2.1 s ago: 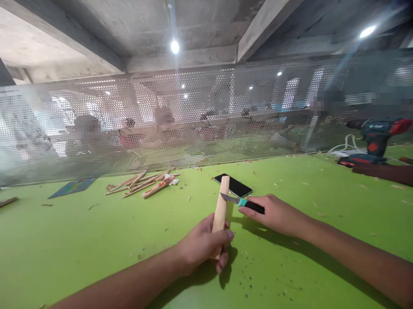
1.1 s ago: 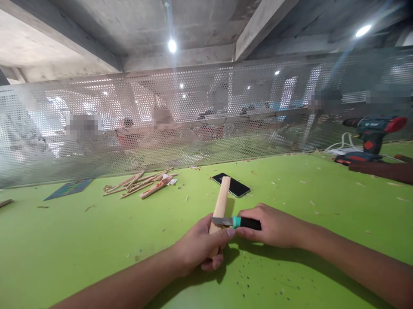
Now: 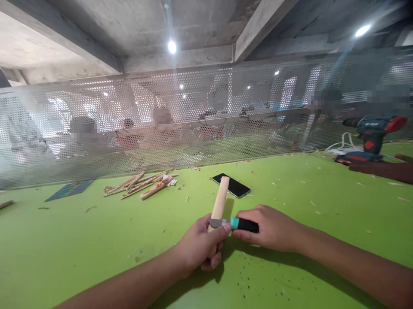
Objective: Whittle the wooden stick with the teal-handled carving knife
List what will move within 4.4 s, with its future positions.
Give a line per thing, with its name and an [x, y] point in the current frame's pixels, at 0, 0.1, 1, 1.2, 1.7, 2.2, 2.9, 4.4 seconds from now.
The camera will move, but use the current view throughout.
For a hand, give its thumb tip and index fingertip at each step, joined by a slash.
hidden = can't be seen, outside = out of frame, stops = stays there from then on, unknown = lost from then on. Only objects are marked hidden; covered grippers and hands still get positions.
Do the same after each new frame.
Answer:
teal and black carving knife: [236, 223] [235, 223] [235, 227] [235, 226] [235, 212] [234, 227] [235, 220] [235, 223]
left hand: [233, 223]/[224, 230] [233, 222]/[223, 230] [240, 232]/[228, 231] [238, 228]/[225, 231] [234, 222]/[227, 231] [236, 225]/[225, 232] [236, 226]/[228, 232] [232, 218]/[223, 236]
right hand: [231, 235]/[249, 233] [231, 234]/[249, 233] [232, 241]/[251, 238] [230, 238]/[249, 236] [230, 222]/[246, 227] [232, 237]/[244, 237] [231, 232]/[246, 233] [232, 234]/[247, 235]

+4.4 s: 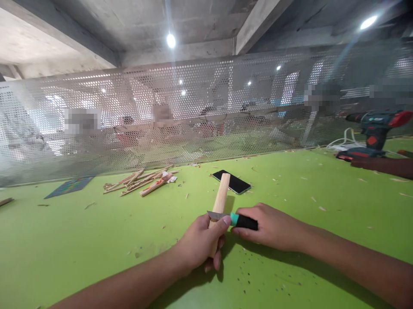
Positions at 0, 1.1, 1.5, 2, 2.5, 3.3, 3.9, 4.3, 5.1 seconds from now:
teal and black carving knife: [235, 220] [234, 220] [235, 220] [235, 220] [235, 219] [235, 220] [236, 217] [235, 217] [239, 202]
left hand: [232, 215]/[223, 232] [233, 215]/[223, 232] [232, 215]/[223, 232] [231, 215]/[224, 232] [232, 214]/[224, 233] [231, 214]/[224, 230] [233, 216]/[223, 231] [230, 213]/[224, 231] [239, 223]/[226, 230]
right hand: [232, 230]/[247, 231] [233, 232]/[247, 232] [232, 232]/[248, 232] [232, 231]/[247, 231] [231, 231]/[247, 232] [232, 231]/[247, 231] [233, 229]/[246, 230] [233, 229]/[246, 229] [235, 211]/[246, 218]

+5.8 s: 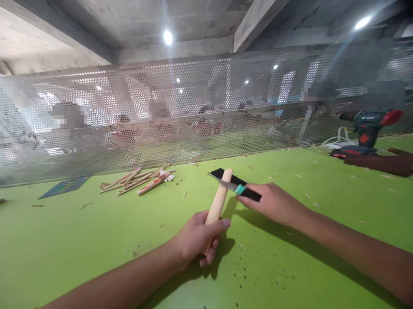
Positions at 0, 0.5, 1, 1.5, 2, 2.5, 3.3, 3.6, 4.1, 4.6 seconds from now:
pale wooden stick: [216, 209] [215, 211] [214, 210] [217, 212] [215, 213] [216, 217] [218, 218] [221, 220] [216, 220] [217, 220]
teal and black carving knife: [241, 190] [235, 215] [232, 216] [251, 176] [235, 210] [236, 211] [236, 223] [246, 185] [237, 210] [234, 222]
left hand: [232, 220]/[222, 228] [234, 219]/[224, 228] [231, 215]/[221, 227] [230, 217]/[221, 231] [225, 217]/[218, 237] [224, 218]/[230, 233] [230, 242]/[224, 245] [233, 251]/[231, 243] [236, 230]/[227, 226] [239, 224]/[223, 238]
right hand: [236, 197]/[247, 206] [233, 227]/[247, 227] [229, 224]/[244, 226] [244, 181]/[252, 191] [232, 222]/[241, 223] [233, 224]/[240, 225] [234, 236]/[243, 235] [240, 193]/[245, 197] [233, 219]/[244, 221] [233, 234]/[247, 235]

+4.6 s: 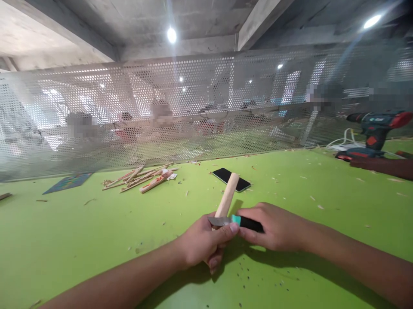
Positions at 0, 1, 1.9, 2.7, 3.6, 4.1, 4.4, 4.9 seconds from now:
teal and black carving knife: [237, 221] [250, 184] [240, 199] [238, 219] [255, 174] [241, 205] [239, 211] [241, 197]
left hand: [243, 224]/[225, 238] [240, 222]/[227, 239] [239, 219]/[228, 237] [245, 228]/[231, 240] [238, 219]/[227, 235] [235, 216]/[227, 231] [234, 214]/[229, 235] [229, 213]/[226, 233]
right hand: [235, 234]/[249, 235] [245, 188]/[257, 200] [238, 202]/[252, 213] [233, 234]/[251, 233] [247, 179]/[257, 195] [236, 214]/[252, 220] [233, 221]/[251, 223] [235, 204]/[253, 211]

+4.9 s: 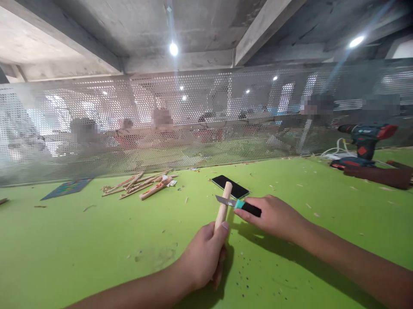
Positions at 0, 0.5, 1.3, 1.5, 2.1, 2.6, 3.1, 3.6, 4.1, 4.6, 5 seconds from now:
teal and black carving knife: [239, 204] [256, 182] [245, 201] [245, 199] [244, 198] [242, 205] [242, 214] [241, 218] stops
left hand: [229, 220]/[226, 241] [235, 230]/[230, 253] [232, 225]/[228, 246] [230, 224]/[228, 244] [230, 220]/[226, 242] [228, 221]/[226, 241] [227, 216]/[225, 239] [234, 228]/[228, 246] [233, 229]/[228, 245] [232, 229]/[227, 246] [235, 227]/[228, 244]
right hand: [234, 211]/[252, 218] [251, 185]/[265, 199] [240, 208]/[254, 217] [240, 206]/[257, 215] [240, 204]/[255, 214] [238, 212]/[255, 221] [238, 223]/[257, 229] [237, 230]/[255, 233] [235, 226]/[255, 230] stops

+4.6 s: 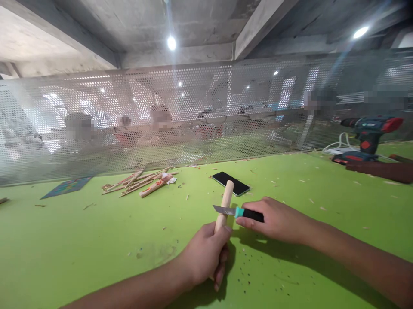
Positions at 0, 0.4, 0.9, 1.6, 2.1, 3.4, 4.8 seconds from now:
pale wooden stick: [220, 227] [220, 226] [221, 227] [220, 227] [222, 231] [227, 232] [237, 243]
teal and black carving knife: [239, 212] [240, 213] [240, 213] [239, 212] [247, 190] [240, 206] [247, 199]
left hand: [233, 226]/[228, 242] [236, 224]/[229, 240] [233, 225]/[229, 241] [233, 225]/[227, 240] [235, 229]/[229, 246] [239, 234]/[235, 247] unknown
right hand: [235, 220]/[256, 226] [235, 221]/[255, 226] [235, 222]/[255, 228] [234, 222]/[255, 227] [241, 194]/[250, 205] [232, 217]/[242, 222] [235, 205]/[249, 213]

